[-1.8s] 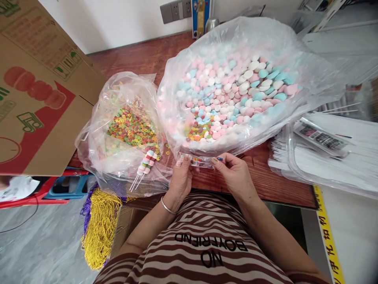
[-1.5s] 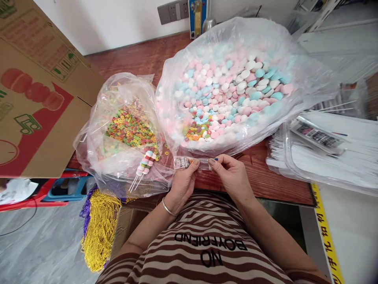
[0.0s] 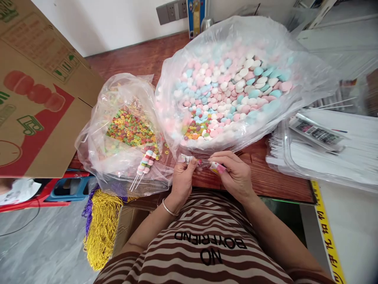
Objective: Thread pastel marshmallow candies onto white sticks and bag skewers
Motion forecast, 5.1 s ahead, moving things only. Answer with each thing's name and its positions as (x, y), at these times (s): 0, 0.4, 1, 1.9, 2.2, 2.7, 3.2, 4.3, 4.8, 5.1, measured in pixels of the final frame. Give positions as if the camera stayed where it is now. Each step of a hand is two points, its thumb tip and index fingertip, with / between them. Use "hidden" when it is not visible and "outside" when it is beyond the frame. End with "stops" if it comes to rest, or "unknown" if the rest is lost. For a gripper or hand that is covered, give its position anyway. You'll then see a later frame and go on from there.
clear printed candy wrapper: (201, 163) (195, 163) (153, 165) (137, 167) (143, 164) (146, 163) (150, 163) (142, 155) (156, 152) (148, 156)
pastel marshmallow skewer: (145, 163) (145, 163) hidden (153, 166) (165, 158) (173, 156) (173, 164) (167, 162) (172, 161) (173, 162)
left hand: (196, 158)/(197, 165) (197, 159)/(196, 161) (145, 158)/(144, 164) (129, 163)/(130, 168) (141, 156)/(143, 161) (147, 155)/(150, 161) (148, 154)/(151, 160) (148, 152)/(151, 152) (166, 151)/(171, 152) (129, 154)/(149, 139)
right hand: (215, 164)/(207, 163) (207, 165)/(201, 162) (180, 162)/(177, 162) (185, 154)/(179, 151) (196, 155)/(196, 151) (207, 154)/(206, 151) (209, 174)/(204, 171) (193, 184)/(189, 179) (190, 179)/(190, 178) (195, 178)/(193, 182)

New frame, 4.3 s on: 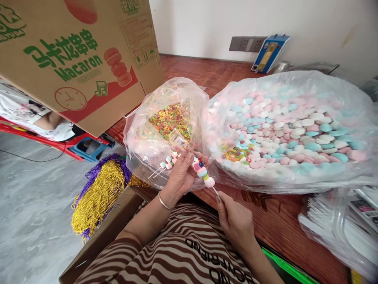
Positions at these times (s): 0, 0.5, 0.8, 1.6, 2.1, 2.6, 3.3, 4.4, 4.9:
clear printed candy wrapper: (187, 152) (198, 156) (194, 156) (205, 156) (202, 160) (203, 157) (209, 158) (207, 152) (215, 152)
pastel marshmallow skewer: (201, 169) (205, 170) (204, 172) (211, 168) (207, 170) (214, 169) (213, 165) (212, 165) (218, 161)
left hand: (195, 153)/(193, 154) (211, 160)/(211, 162) (183, 147)/(198, 142) (218, 153)/(220, 153) (205, 142)/(207, 145) (209, 142)/(209, 145) (218, 148)/(219, 155) (209, 148)/(220, 163) (226, 163)/(230, 163)
right hand: (218, 201)/(213, 195) (216, 196)/(214, 194) (223, 197)/(218, 199) (219, 186)/(212, 197) (218, 192)/(214, 195) (229, 188)/(223, 196) (224, 180)/(218, 189) (227, 188)/(222, 195) (228, 186)/(222, 192)

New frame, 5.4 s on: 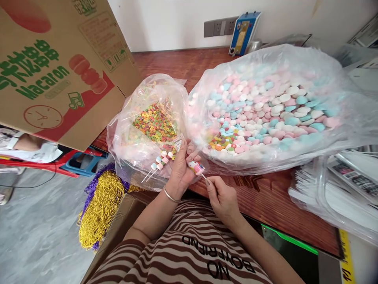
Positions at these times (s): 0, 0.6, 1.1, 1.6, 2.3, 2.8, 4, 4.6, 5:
clear printed candy wrapper: (187, 157) (188, 154) (198, 149) (199, 151) (190, 154) (189, 155) (183, 156) (183, 161) (188, 156)
pastel marshmallow skewer: (191, 163) (190, 157) (199, 151) (201, 154) (191, 156) (190, 157) (184, 157) (184, 162) (189, 156)
left hand: (187, 137)/(189, 141) (195, 145)/(198, 145) (210, 163)/(219, 164) (215, 170)/(223, 182) (197, 172)/(199, 167) (196, 172)/(198, 173) (201, 174)/(198, 172) (200, 179)/(200, 175) (199, 174)/(200, 171)
right hand: (208, 182)/(205, 186) (207, 178)/(204, 182) (213, 178)/(209, 179) (215, 179)/(215, 169) (201, 182)/(198, 168) (199, 182)/(198, 173) (203, 181)/(197, 173) (200, 178)/(198, 180) (198, 178)/(197, 184)

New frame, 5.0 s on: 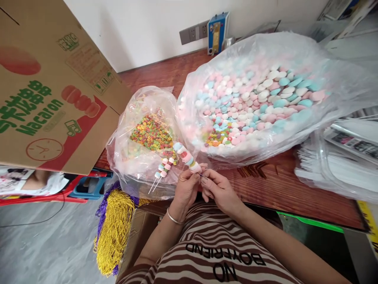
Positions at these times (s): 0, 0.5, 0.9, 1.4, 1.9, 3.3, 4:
clear printed candy wrapper: (187, 158) (173, 153) (190, 159) (224, 168) (221, 163) (210, 152) (204, 213)
pastel marshmallow skewer: (187, 159) (174, 154) (191, 161) (223, 168) (220, 164) (209, 153) (205, 211)
small gold twist tie: hidden hidden hidden (214, 178) (207, 174) (200, 170) (206, 185)
left hand: (200, 174)/(201, 170) (196, 171)/(194, 170) (204, 171)/(202, 171) (203, 175)/(210, 174) (206, 174)/(208, 173) (199, 171)/(203, 168) (201, 178)/(207, 175)
right hand: (201, 178)/(201, 184) (262, 181)/(254, 180) (276, 170)/(274, 171) (218, 183)/(218, 190) (211, 178)/(213, 182) (201, 172)/(203, 169) (206, 187)/(207, 190)

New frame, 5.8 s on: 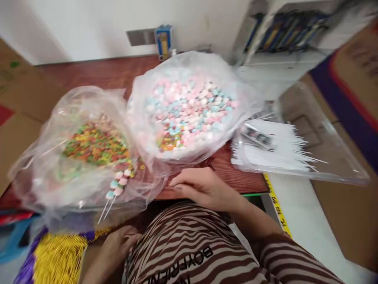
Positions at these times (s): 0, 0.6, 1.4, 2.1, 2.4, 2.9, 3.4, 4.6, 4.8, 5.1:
clear printed candy wrapper: hidden hidden (252, 132) (297, 131) (166, 184) (145, 188) (154, 185) (151, 188) (156, 187) (162, 185)
left hand: (140, 234)/(137, 241) (177, 222)/(180, 212) (179, 221)/(185, 208) (203, 229)/(208, 201) (161, 177)/(169, 165) (150, 183)/(149, 184) (157, 178)/(154, 179) (157, 181)/(151, 180) (162, 183)/(154, 179) (157, 181)/(157, 185)
right hand: (177, 189)/(169, 193) (258, 140)/(258, 140) (254, 136)/(253, 140) (265, 130)/(263, 132) (167, 183)/(173, 180) (157, 187)/(161, 184) (165, 181)/(173, 190) (166, 186)/(166, 174) (164, 190)/(162, 177) (168, 187)/(172, 189)

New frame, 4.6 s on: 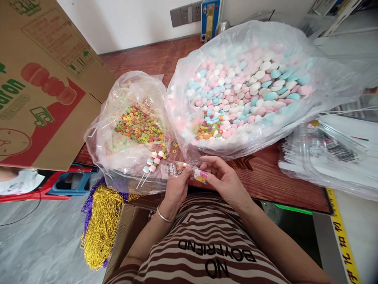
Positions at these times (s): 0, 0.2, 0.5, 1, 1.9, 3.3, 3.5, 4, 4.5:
clear printed candy wrapper: (185, 171) (189, 171) (195, 171) (195, 170) (188, 169) (109, 189) (121, 182) (132, 173) hidden
pastel marshmallow skewer: (149, 162) (149, 162) (149, 162) (149, 162) (149, 162) hidden (144, 163) (163, 163) (174, 157)
left hand: (192, 166)/(184, 163) (195, 169)/(187, 164) (192, 166)/(189, 170) (189, 161)/(191, 161) (188, 165)/(188, 165) (103, 182)/(112, 192) (111, 176)/(119, 181) (126, 167)/(133, 168) unknown
right hand: (201, 172)/(201, 161) (199, 175)/(197, 163) (202, 174)/(206, 177) (211, 174)/(200, 173) (203, 169)/(196, 170) (138, 164)/(137, 166) (158, 154)/(155, 151) (182, 155)/(180, 157) (197, 152)/(197, 153)

